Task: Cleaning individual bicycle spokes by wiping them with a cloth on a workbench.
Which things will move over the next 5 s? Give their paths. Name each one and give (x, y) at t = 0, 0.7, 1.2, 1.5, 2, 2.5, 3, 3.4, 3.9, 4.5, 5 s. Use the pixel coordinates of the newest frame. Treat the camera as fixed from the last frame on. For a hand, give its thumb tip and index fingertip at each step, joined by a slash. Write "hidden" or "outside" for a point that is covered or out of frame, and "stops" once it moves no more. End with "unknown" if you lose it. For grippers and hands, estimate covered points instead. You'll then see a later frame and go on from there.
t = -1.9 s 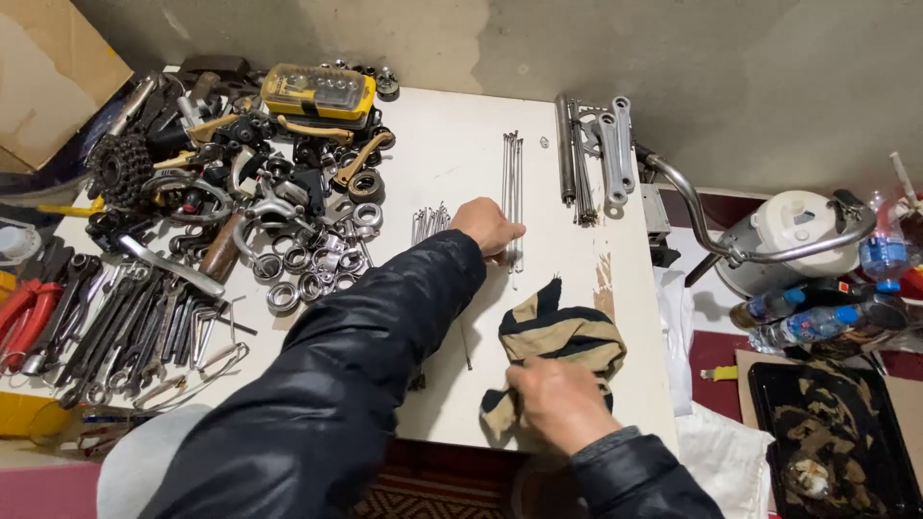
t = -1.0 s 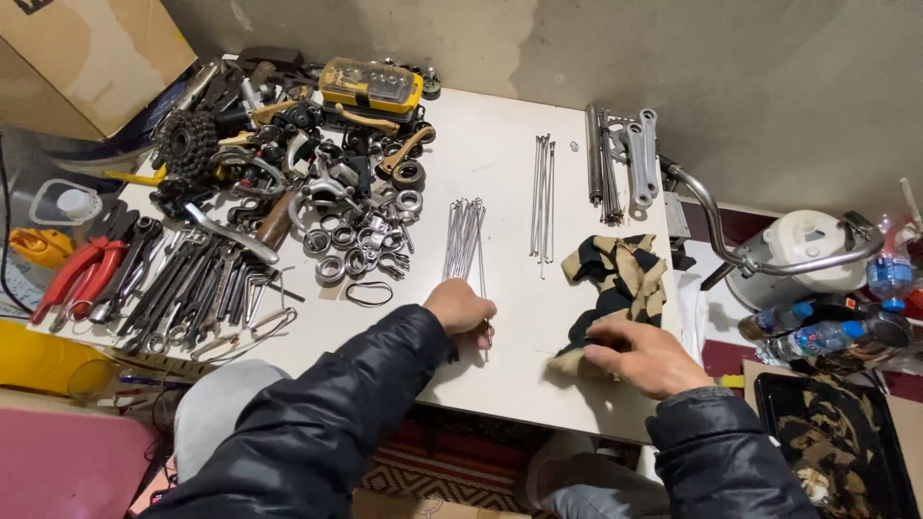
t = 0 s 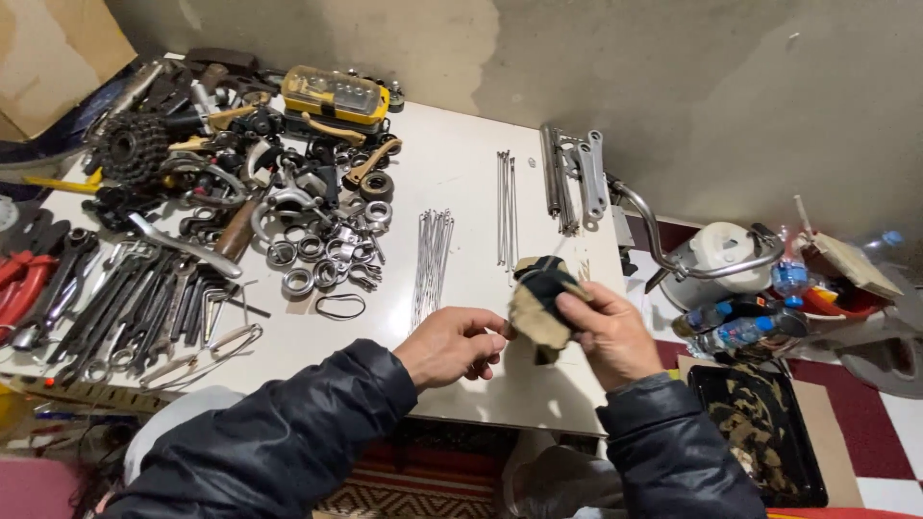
tan and black striped cloth: (544, 306) (569, 290) (547, 300) (579, 298) (551, 306) (567, 293) (526, 289) (534, 298) (551, 293) (575, 297) (516, 311)
thin silver bicycle spoke: (531, 291) (549, 324) (557, 300) (559, 330) (564, 296) (572, 292) (554, 255) (551, 298) (556, 317) (566, 323) (538, 294)
left hand: (497, 340)/(507, 342) (497, 371)/(501, 371) (503, 353)/(508, 351) (502, 377)/(509, 382) (503, 350)/(502, 347) (513, 351)/(520, 351) (515, 334)/(521, 333) (517, 340)/(527, 342) (514, 371)/(515, 366) (504, 375)/(509, 380) (503, 340)/(514, 341)
right hand: (560, 300)/(562, 289) (629, 254)/(622, 262) (580, 267)/(579, 271) (639, 259)/(633, 264) (579, 272)/(582, 278) (613, 259)/(613, 273) (536, 299)/(544, 291) (554, 285)/(569, 273) (591, 268)/(603, 261) (630, 263)/(644, 259) (537, 293)/(517, 297)

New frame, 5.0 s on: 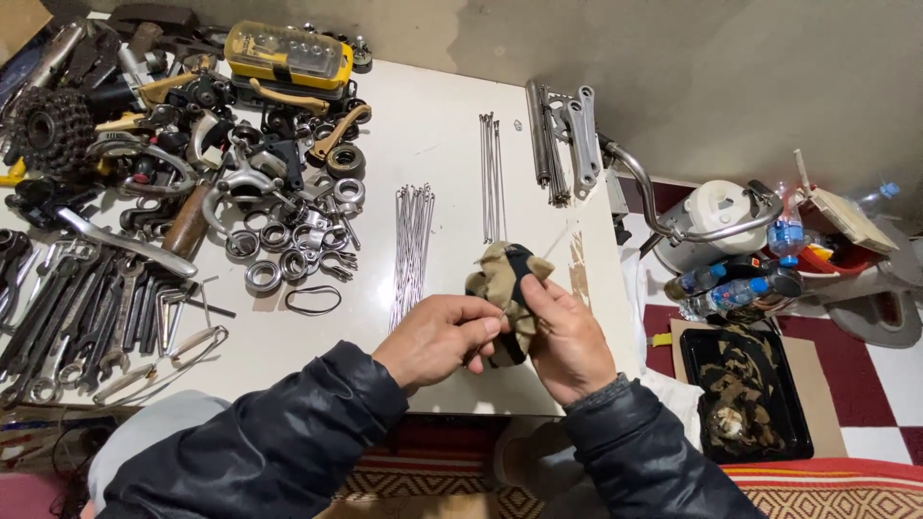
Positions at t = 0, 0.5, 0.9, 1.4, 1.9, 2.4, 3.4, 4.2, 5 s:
tan and black striped cloth: (506, 293) (557, 281) (522, 296) (546, 303) (571, 298) (570, 301) (579, 306) (550, 318) (559, 317)
thin silver bicycle spoke: (531, 274) (562, 324) (535, 306) (543, 312) (563, 324) (556, 326) (551, 335) (538, 315) (542, 321)
left hand: (493, 325)/(505, 324) (509, 385)/(512, 393) (502, 345)/(519, 354) (503, 375)/(507, 375) (504, 382)/(518, 385) (505, 382)/(520, 384) (498, 384)/(508, 389) (497, 361)/(513, 364) (499, 371)/(504, 364)
right hand: (530, 272)/(507, 276) (643, 242)/(620, 234) (564, 271)/(540, 267) (594, 252)/(571, 245) (641, 232)/(622, 235) (638, 234)/(610, 234) (639, 241)/(625, 242) (580, 263)/(573, 279) (595, 259)/(593, 259)

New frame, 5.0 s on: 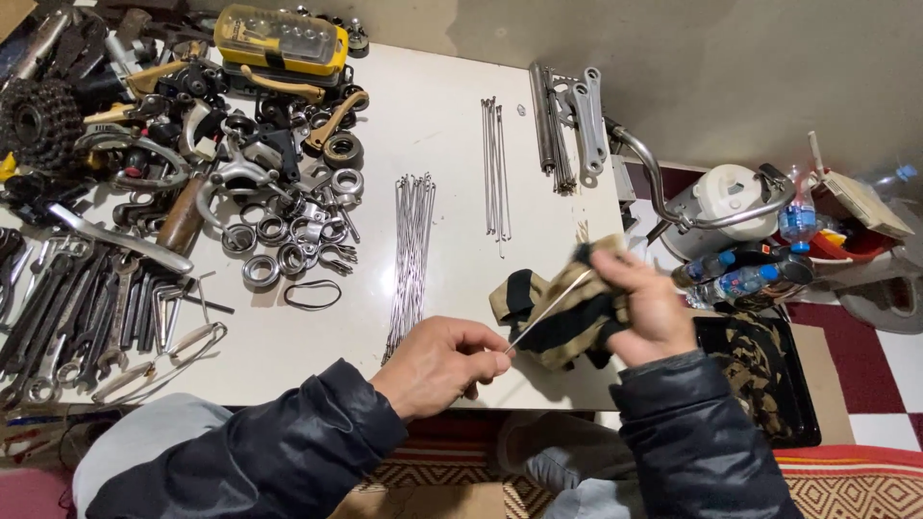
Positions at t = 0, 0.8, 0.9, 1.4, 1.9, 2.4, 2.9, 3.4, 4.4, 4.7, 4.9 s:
tan and black striped cloth: (562, 308) (558, 314) (534, 324) (582, 304) (557, 311) (541, 321) (584, 302) (539, 327) (580, 303) (551, 320) (534, 328)
thin silver bicycle spoke: (545, 313) (544, 312) (532, 301) (551, 317) (543, 304) (536, 293) (556, 312) (538, 287) (551, 315) (536, 310) (528, 291)
left hand: (502, 364)/(507, 356) (500, 357)/(509, 355) (497, 343)/(500, 335) (493, 366)/(501, 366) (494, 353)/(507, 351) (494, 348)/(498, 344) (496, 363)/(502, 366) (491, 337)/(506, 341) (497, 365)/(511, 367) (496, 349)/(511, 353) (488, 341)/(506, 344)
right hand: (600, 249)/(598, 248) (587, 256)/(585, 255) (534, 286)/(538, 285) (639, 234)/(636, 234) (585, 249)/(587, 251) (547, 270)/(553, 275) (636, 228)/(637, 230) (538, 284)/(542, 279) (635, 231)/(635, 230) (568, 262)/(570, 264) (526, 288)/(528, 289)

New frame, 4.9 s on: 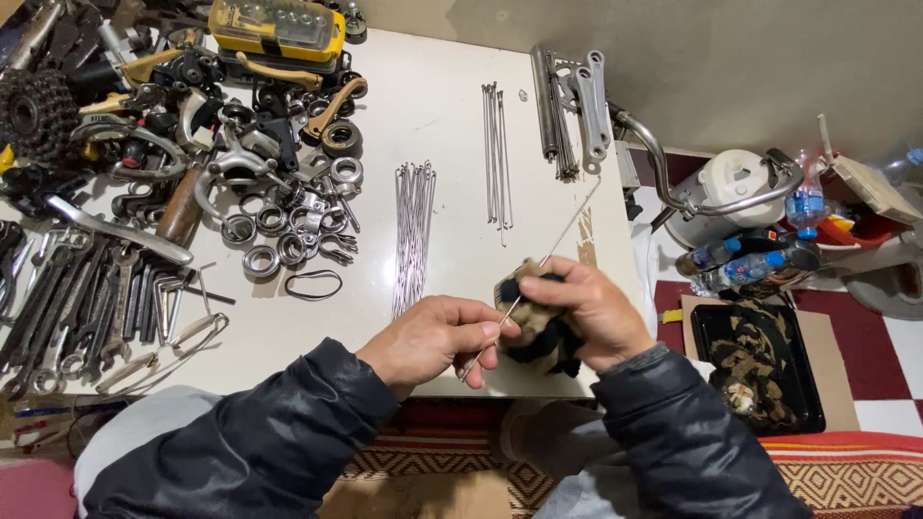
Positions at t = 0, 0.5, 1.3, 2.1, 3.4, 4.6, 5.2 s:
tan and black striped cloth: (537, 317) (554, 305) (541, 312) (520, 297) (554, 296) (574, 290) (568, 289)
thin silver bicycle spoke: (531, 280) (540, 295) (532, 287) (514, 300) (538, 293) (556, 299) (553, 299)
left hand: (490, 330)/(508, 334) (504, 348)/(507, 341) (499, 344)/(501, 341) (496, 304)/(507, 330) (496, 335)/(514, 333) (497, 361)/(502, 355) (499, 363)/(502, 358)
right hand: (529, 277)/(531, 278) (579, 236)/(580, 241) (541, 261)/(545, 259) (525, 276)/(518, 280) (601, 232)/(586, 241) (653, 220)/(635, 226) (641, 212)/(627, 219)

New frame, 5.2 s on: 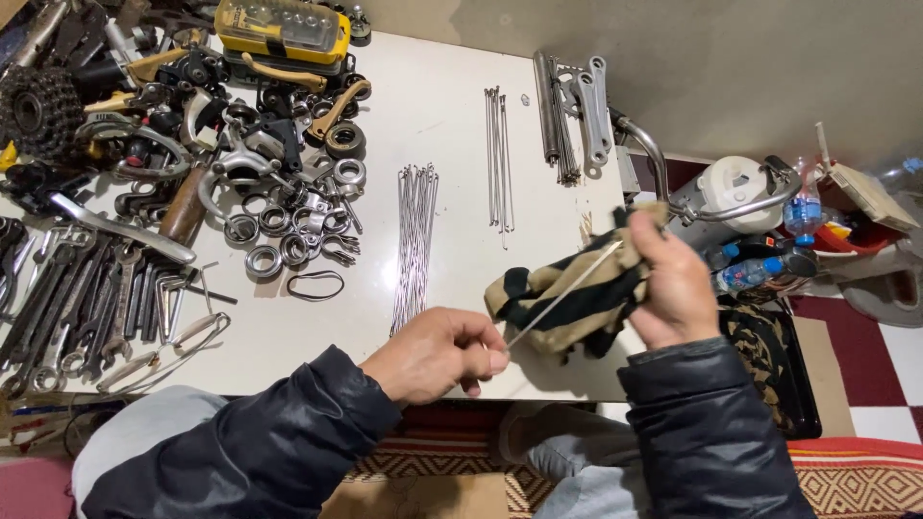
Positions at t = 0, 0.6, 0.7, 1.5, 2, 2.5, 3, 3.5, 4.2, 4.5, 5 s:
tan and black striped cloth: (571, 291) (528, 319) (535, 313) (559, 288) (555, 291) (525, 311) (519, 316) (528, 304) (539, 291) (546, 291) (576, 279)
thin silver bicycle spoke: (557, 301) (548, 261) (543, 273) (552, 233) (560, 234) (558, 236) (561, 235) (556, 252) (557, 260) (557, 274) (562, 296)
left hand: (503, 365)/(506, 360) (489, 340)/(483, 332) (491, 340)/(487, 332) (497, 336)/(503, 337) (501, 332)/(508, 334) (495, 322)/(505, 323) (495, 320)/(506, 320) (499, 331)/(507, 328) (499, 341)/(510, 341) (501, 344)/(513, 349) (500, 372)/(491, 361)
right hand: (645, 216)/(631, 223) (530, 264)/(529, 275) (545, 253)/(540, 261) (587, 253)/(585, 245) (611, 237)/(576, 222) (529, 297)/(528, 263) (530, 304)/(525, 288) (551, 262)/(534, 260) (568, 253)/(552, 242) (589, 235)/(574, 227) (644, 222)/(635, 216)

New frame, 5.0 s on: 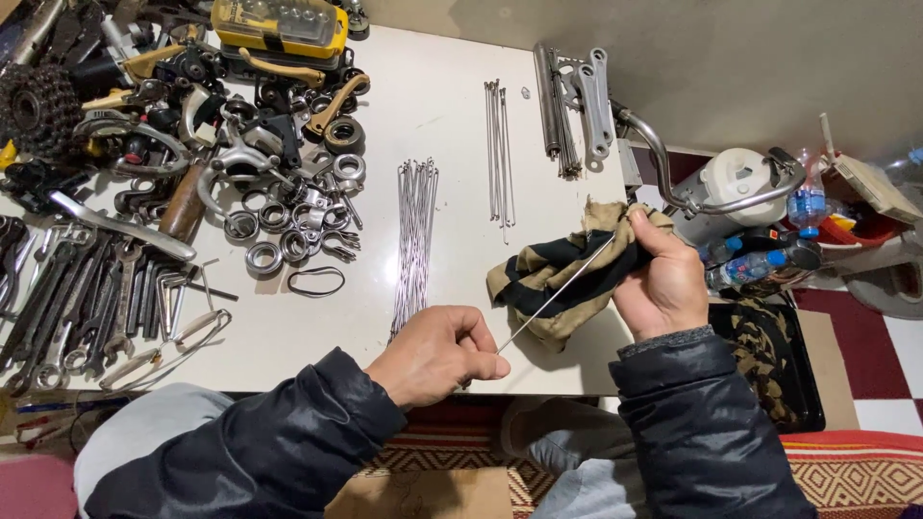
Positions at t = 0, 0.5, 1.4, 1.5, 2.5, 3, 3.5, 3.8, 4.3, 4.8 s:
tan and black striped cloth: (574, 274) (573, 272) (553, 281) (568, 273) (563, 280) (524, 298) (537, 294) (520, 297) (549, 281) (508, 300)
thin silver bicycle spoke: (560, 291) (561, 292) (545, 284) (554, 288) (553, 290) (545, 250) (540, 284) (533, 255) (541, 296) (534, 237)
left hand: (498, 368)/(489, 357) (502, 372)/(496, 367) (492, 362)/(483, 352) (493, 361)/(489, 352) (496, 361)/(490, 348) (491, 325)/(507, 326) (498, 351)/(491, 342) (497, 344)/(486, 336) (503, 353)/(517, 358) (490, 326)/(506, 328)
right hand: (642, 216)/(633, 210) (646, 215)/(639, 205) (610, 213)/(596, 215) (641, 212)/(630, 211) (640, 219)/(629, 218) (546, 251)/(536, 251) (566, 229)/(555, 237) (533, 259)/(525, 258) (587, 218)/(570, 219) (510, 278)/(501, 272)

